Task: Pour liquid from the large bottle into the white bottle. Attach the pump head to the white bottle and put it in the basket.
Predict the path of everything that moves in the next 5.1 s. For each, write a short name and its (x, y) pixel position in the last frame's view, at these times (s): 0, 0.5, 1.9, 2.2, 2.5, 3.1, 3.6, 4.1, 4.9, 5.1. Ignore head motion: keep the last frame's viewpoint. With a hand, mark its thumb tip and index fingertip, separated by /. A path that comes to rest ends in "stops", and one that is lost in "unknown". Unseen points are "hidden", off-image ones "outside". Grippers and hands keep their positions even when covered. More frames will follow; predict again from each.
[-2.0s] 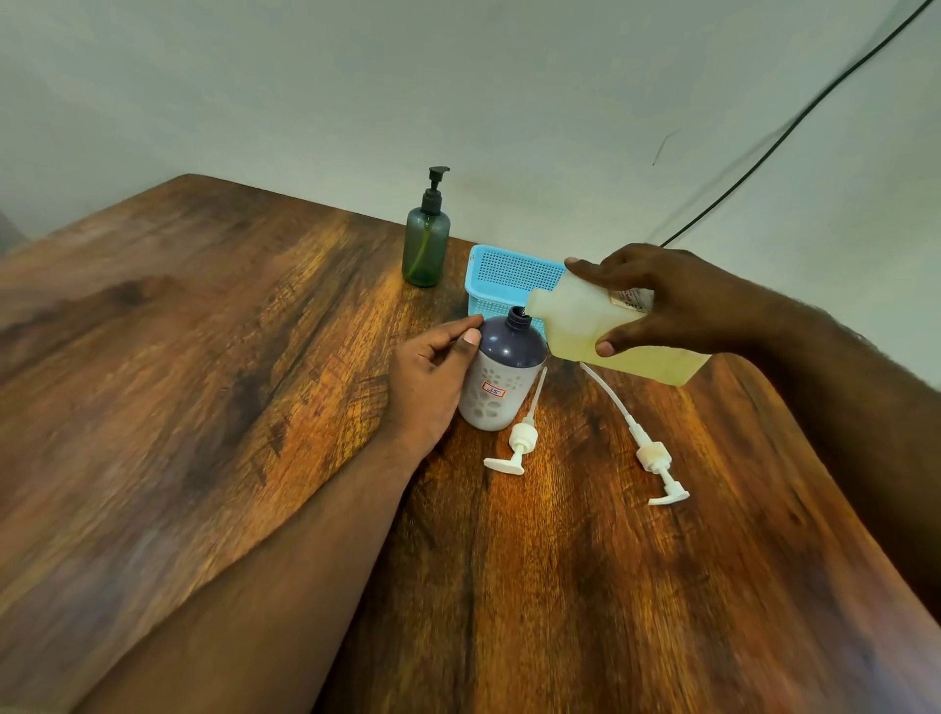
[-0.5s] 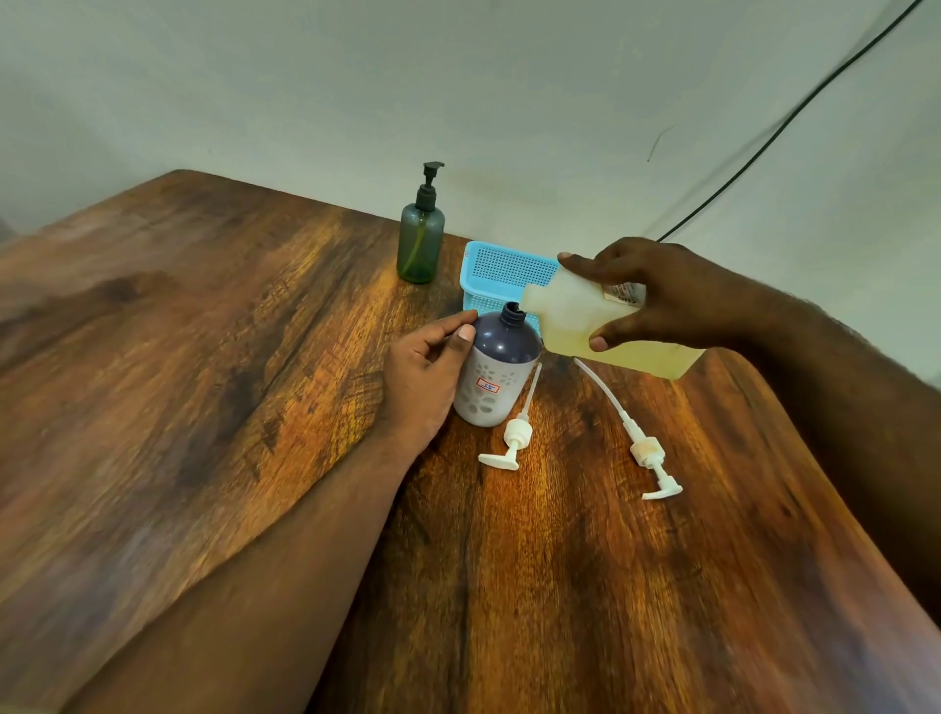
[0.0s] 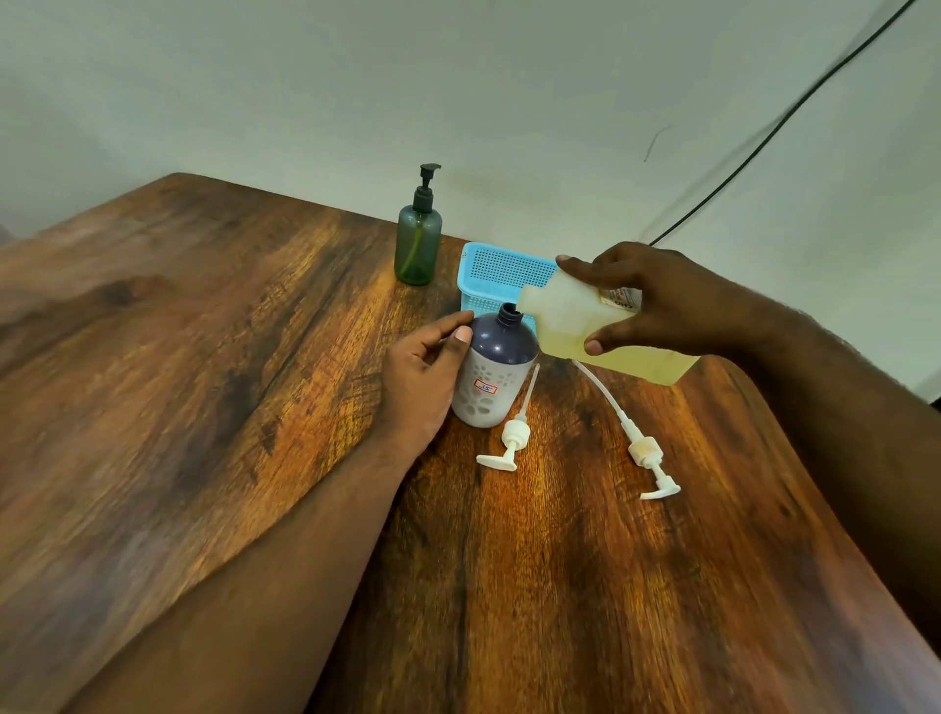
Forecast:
large translucent bottle of yellow liquid: (606, 328) (586, 346) (617, 365) stops
white pump head: (515, 434) (515, 434) (514, 438) (511, 433) (584, 347) (624, 247) (588, 256) (510, 306) stops
left hand: (458, 333)/(462, 309) (458, 333)/(462, 309) (501, 352)/(473, 311) (501, 350)/(472, 310) (501, 350)/(472, 310) (500, 350)/(471, 311) (500, 349)/(470, 311) (498, 350)/(471, 309) stops
right hand: (580, 335)/(561, 246) (570, 354)/(582, 263) (516, 459)/(486, 436) (521, 444)/(502, 421) (598, 356)/(599, 321) (667, 230)/(675, 206) (621, 235)/(624, 214) (518, 290)/(515, 278) (499, 303)/(510, 284) (499, 320)/(527, 308)

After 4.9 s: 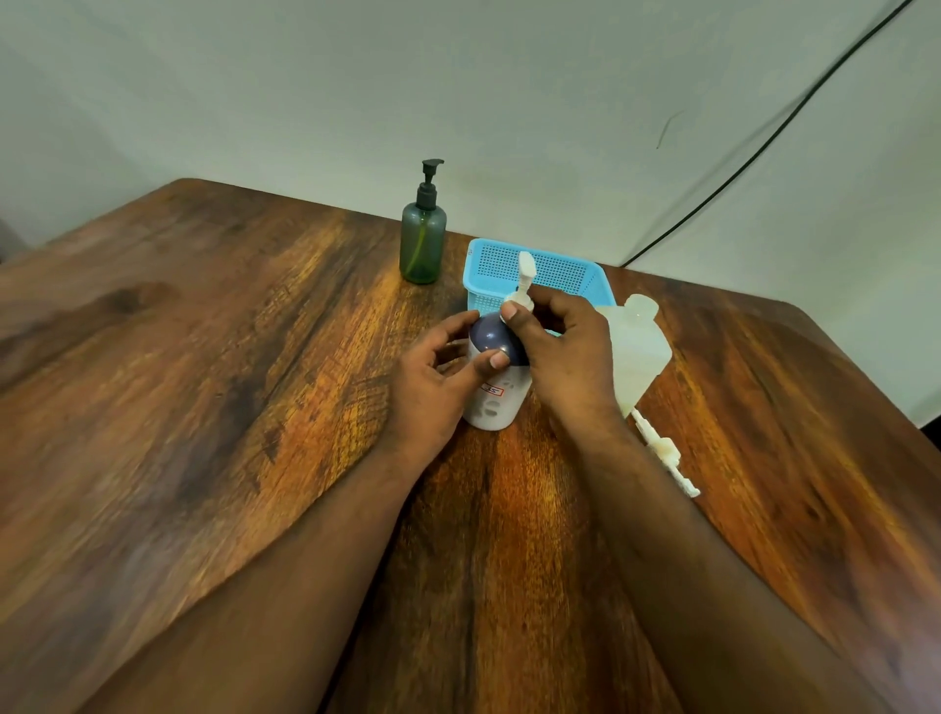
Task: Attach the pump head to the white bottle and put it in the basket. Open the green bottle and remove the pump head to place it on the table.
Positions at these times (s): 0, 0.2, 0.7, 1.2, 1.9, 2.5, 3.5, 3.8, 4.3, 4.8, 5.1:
white bottle with dark blue top: (498, 374) (497, 374) (496, 375) (497, 374) (495, 373) (491, 374) (590, 207) (601, 220) (577, 271) stops
white pump head: (519, 300) (518, 305) (516, 308) (517, 309) (517, 303) (514, 308) (634, 101) (625, 143) (592, 223) stops
left hand: (503, 353)/(474, 310) (502, 357)/(474, 309) (501, 358)/(473, 309) (500, 358)/(473, 310) (503, 387)/(475, 313) (511, 396)/(490, 314) (502, 421)/(497, 347) (499, 416)/(523, 334) (490, 414)/(519, 342) (490, 413)/(517, 342) (461, 390)/(465, 338)
right hand: (504, 302)/(515, 281) (504, 319)/(533, 306) (500, 320)/(536, 282) (499, 326)/(537, 306) (504, 305)/(517, 303) (489, 303)/(509, 295) (580, 125)/(643, 140) (589, 166)/(638, 169) (569, 234)/(595, 239) (571, 249)/(592, 240) (577, 219)/(604, 168)

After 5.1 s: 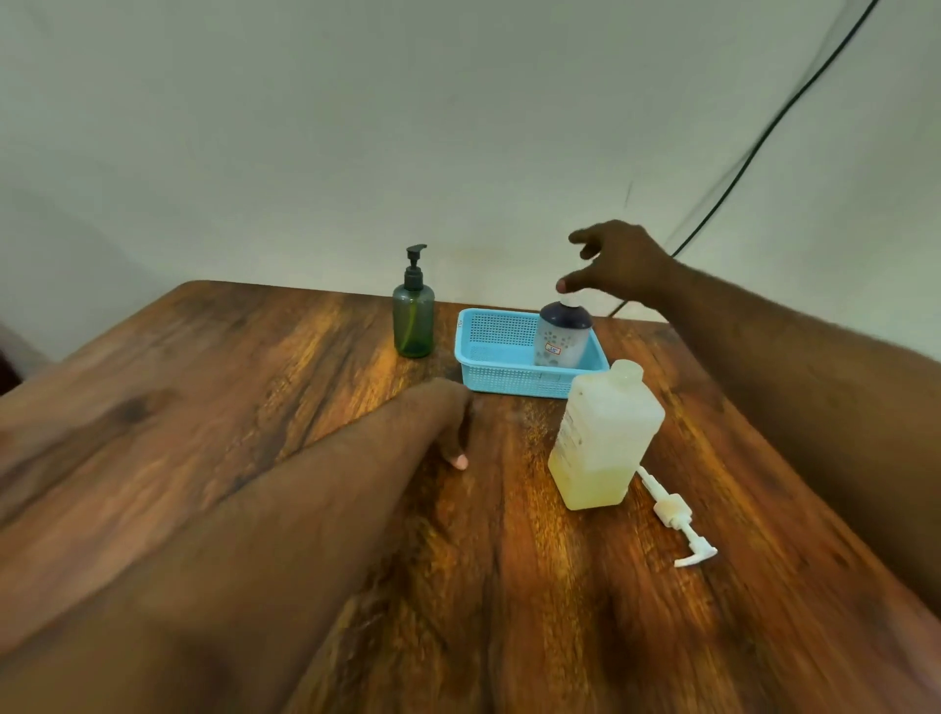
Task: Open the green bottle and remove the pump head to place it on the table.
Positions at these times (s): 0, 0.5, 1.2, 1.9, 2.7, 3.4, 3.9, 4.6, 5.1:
green bottle: (413, 321) (413, 321) (395, 316) (482, 476) stops
dark green pump head with yellow tube: (413, 275) (413, 275) (398, 259) (483, 418) (497, 426) (493, 426) (497, 425) (495, 425) (594, 387)
left hand: (462, 465)/(462, 409) (383, 435)/(391, 363) (387, 429)/(378, 379) (506, 500)/(469, 410) (510, 514)/(478, 415) (503, 508)/(471, 426) stops
right hand: (554, 289)/(573, 239) (408, 299)/(420, 231) (388, 272)/(387, 254) (456, 446)/(491, 400) (507, 442)/(521, 399) (508, 437)/(514, 402) (499, 434)/(508, 402) (492, 439)/(503, 400) (597, 403)/(595, 373)

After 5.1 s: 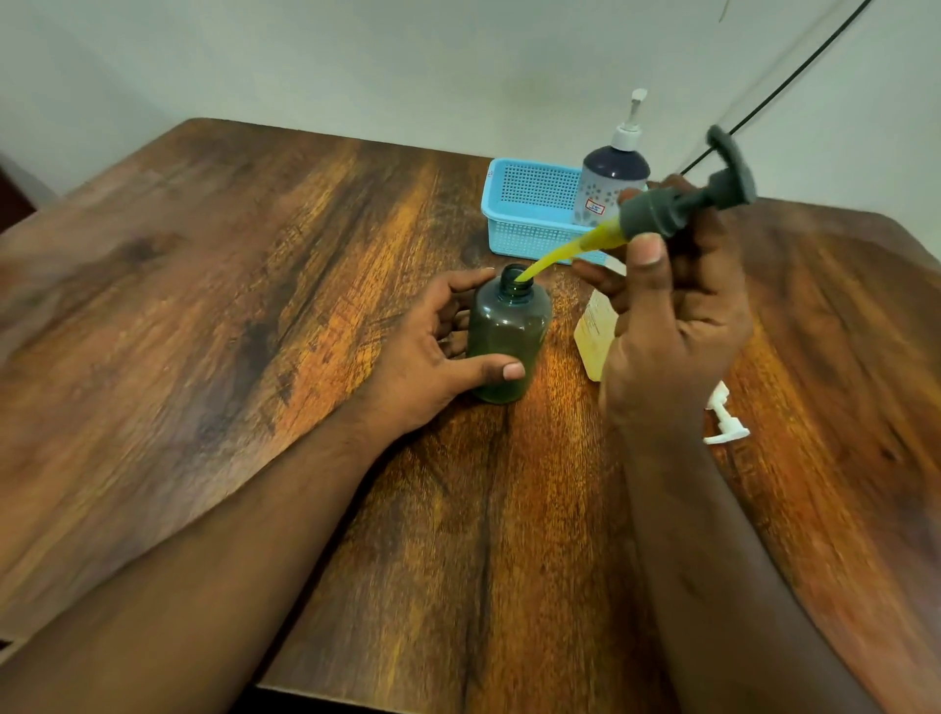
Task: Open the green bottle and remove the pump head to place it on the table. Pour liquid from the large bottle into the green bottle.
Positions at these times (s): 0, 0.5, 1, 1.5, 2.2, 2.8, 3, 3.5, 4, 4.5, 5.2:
large translucent bottle of yellow liquid: (598, 331) (598, 331) (598, 331) (598, 331) (640, 298) (620, 294) (584, 283) (582, 244) (579, 236) (577, 230) (577, 226)
green bottle: (507, 337) (489, 319) (458, 303) (470, 307) stops
dark green pump head with yellow tube: (651, 213) (607, 248) (517, 347) (506, 369) stops
left hand: (517, 365)/(491, 276) (508, 347)/(472, 259) (478, 324)/(439, 240) (492, 328)/(454, 241) stops
right hand: (652, 235)/(654, 200) (597, 273)/(634, 213) (531, 358)/(507, 333) (542, 329)/(529, 309) (637, 271)/(710, 252) (611, 294)/(652, 267) (588, 287)/(604, 250) (583, 278)/(607, 173) (583, 276)/(596, 167) (582, 272)/(587, 158) (588, 269)/(583, 155)

